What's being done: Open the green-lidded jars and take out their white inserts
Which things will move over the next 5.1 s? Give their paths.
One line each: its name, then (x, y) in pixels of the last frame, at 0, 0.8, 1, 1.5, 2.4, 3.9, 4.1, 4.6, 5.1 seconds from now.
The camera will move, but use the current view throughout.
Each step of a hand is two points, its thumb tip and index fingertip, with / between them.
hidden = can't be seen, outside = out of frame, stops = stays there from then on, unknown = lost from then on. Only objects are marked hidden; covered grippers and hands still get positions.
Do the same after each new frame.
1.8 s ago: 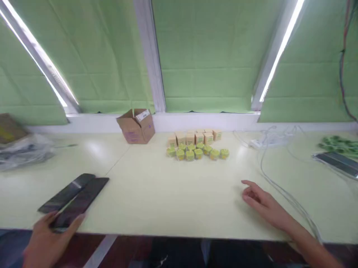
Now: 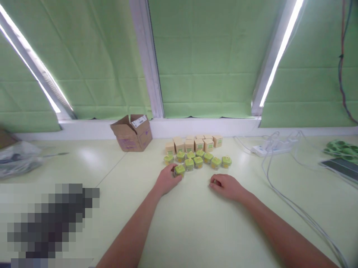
green jar lid: (180, 170) (198, 190) (198, 190) (199, 189) (199, 188) (210, 183) (210, 184) (210, 181) (210, 180)
clear plastic jar: (178, 174) (192, 191) (192, 190) (193, 190) (193, 189) (190, 185) (190, 183) (182, 178) (183, 177)
left hand: (181, 176)/(179, 167) (196, 199)/(201, 188) (196, 199)/(201, 188) (199, 198)/(201, 186) (201, 199)/(202, 187) (193, 192)/(195, 179) (190, 190)/(192, 176) (183, 182)/(185, 171) (191, 187)/(194, 182)
right hand: (212, 184)/(213, 185) (202, 189)/(207, 192) (203, 188)/(206, 192) (203, 187)/(203, 190) (204, 187)/(205, 189) (213, 175)/(213, 181) (213, 176)/(214, 182) (213, 175)/(212, 178) (210, 179)/(212, 176)

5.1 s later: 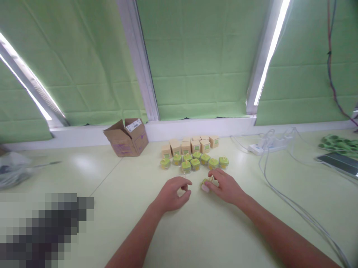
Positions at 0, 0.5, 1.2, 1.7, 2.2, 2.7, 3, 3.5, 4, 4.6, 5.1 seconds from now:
green jar lid: (208, 182) (207, 184) (203, 187) (200, 191) (196, 192) (196, 190) (195, 190) (195, 190) (195, 190) (195, 188) (193, 185)
left hand: (188, 192)/(192, 186) (193, 199)/(198, 196) (198, 204)/(201, 179) (199, 202)/(205, 186) (200, 200)/(201, 191) (198, 195)/(202, 189) (197, 195)/(201, 191) (196, 196)/(199, 195) (196, 194)/(201, 190) (197, 196)/(200, 183) (192, 192)/(194, 180)
right hand: (208, 182)/(210, 179) (205, 197)/(205, 180) (204, 191)/(199, 183) (204, 190)/(198, 182) (201, 200)/(198, 190) (201, 199)/(198, 189) (201, 200)/(196, 187) (200, 198)/(197, 188) (200, 195)/(199, 189) (201, 193)/(198, 183) (207, 186)/(204, 177)

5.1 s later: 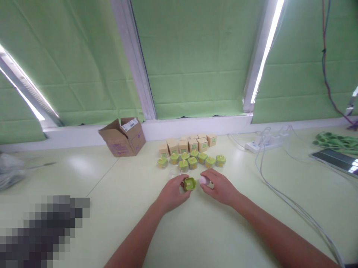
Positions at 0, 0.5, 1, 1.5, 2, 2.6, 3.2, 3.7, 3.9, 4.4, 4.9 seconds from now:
green jar lid: (190, 184) (191, 186) (193, 188) (194, 189) (194, 188) (195, 188) (196, 188) (195, 189) (195, 189) (194, 189) (190, 186)
left hand: (189, 191)/(191, 179) (190, 192)/(192, 180) (193, 195)/(195, 181) (195, 197)/(199, 182) (196, 195)/(199, 180) (198, 195)/(199, 179) (198, 195)/(200, 179) (199, 199)/(199, 181) (198, 198)/(199, 182) (195, 197)/(198, 182) (190, 193)/(190, 182)
right hand: (204, 185)/(201, 176) (205, 189)/(200, 179) (202, 189)/(198, 186) (199, 191)/(200, 189) (198, 188)/(200, 188) (198, 188)/(200, 189) (198, 187)/(201, 188) (198, 189)/(201, 190) (199, 189)/(202, 190) (199, 190)/(200, 189) (213, 174)/(213, 178)

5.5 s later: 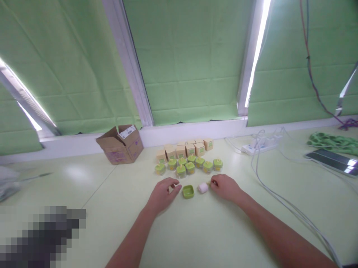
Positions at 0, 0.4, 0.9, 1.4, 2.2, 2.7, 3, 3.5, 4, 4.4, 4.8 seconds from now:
green jar lid: (160, 167) (160, 167) (161, 169) (161, 170) (161, 172) (169, 174) (189, 187) (195, 193) (199, 187) stops
clear plastic jar: (160, 171) (160, 171) (161, 173) (161, 174) (161, 177) (167, 178) (185, 192) (188, 197) (178, 190) (174, 181) (170, 179)
left hand: (179, 186)/(178, 185) (159, 175)/(158, 174) (162, 177)/(160, 169) unknown
right hand: (213, 183)/(214, 186) (214, 182)/(214, 184) (213, 181)/(212, 183) (212, 181)/(213, 183) (209, 181)/(211, 182) (207, 180)/(207, 182) (201, 189)/(206, 191) (200, 191)/(204, 195) (204, 183)/(208, 189) stops

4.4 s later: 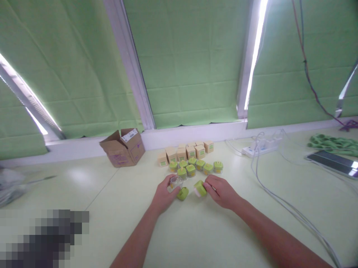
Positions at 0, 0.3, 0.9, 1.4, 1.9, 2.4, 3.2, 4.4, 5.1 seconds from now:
green jar lid: (201, 188) (201, 188) (200, 191) (201, 200) (196, 199) (192, 207) (193, 201) (192, 197) (194, 196)
clear plastic jar: (175, 183) (171, 181) (172, 182) (167, 177) stops
white jar insert: (197, 192) (197, 192) (197, 195) (198, 207) (197, 202) (199, 204) (199, 201) (198, 196) (205, 185)
left hand: (178, 187)/(177, 176) (175, 184)/(173, 175) (177, 185)/(175, 175) (195, 206)/(205, 194) (196, 210)/(198, 197) (198, 217)/(193, 208) (194, 203)/(197, 204) (194, 205)/(197, 194) (193, 204)/(194, 193)
right hand: (206, 185)/(210, 191) (205, 185)/(209, 191) (204, 185)/(209, 192) (201, 192)/(202, 198) (202, 190)/(204, 197) (198, 215)/(197, 201) (199, 211)/(196, 199) (199, 203)/(196, 194) (205, 190)/(202, 182)

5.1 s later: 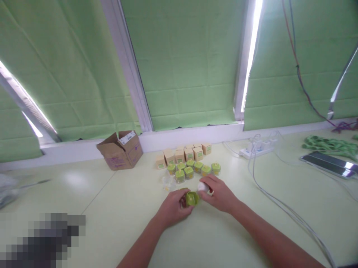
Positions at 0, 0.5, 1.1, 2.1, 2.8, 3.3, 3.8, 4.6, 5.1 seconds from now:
green jar lid: (192, 199) (186, 194) (186, 194) (192, 199) (193, 199) (192, 198) (191, 197) (191, 197) (185, 191)
white jar insert: (202, 187) hidden hidden (214, 183) (214, 183) (214, 183) (214, 183) hidden hidden
left hand: (191, 207)/(192, 195) (187, 200)/(187, 188) (187, 200)/(186, 187) (194, 208)/(195, 191) (194, 207)/(197, 190) (193, 207)/(197, 191) (193, 206)/(195, 189) (190, 205)/(192, 189) (184, 198)/(185, 184)
right hand: (203, 192)/(200, 184) (213, 184)/(208, 177) (213, 189)/(208, 181) (196, 200)/(197, 201) (196, 200)/(198, 200) (196, 200)/(197, 200) (196, 201)/(196, 198) (198, 196)/(199, 199) (207, 184)/(204, 185)

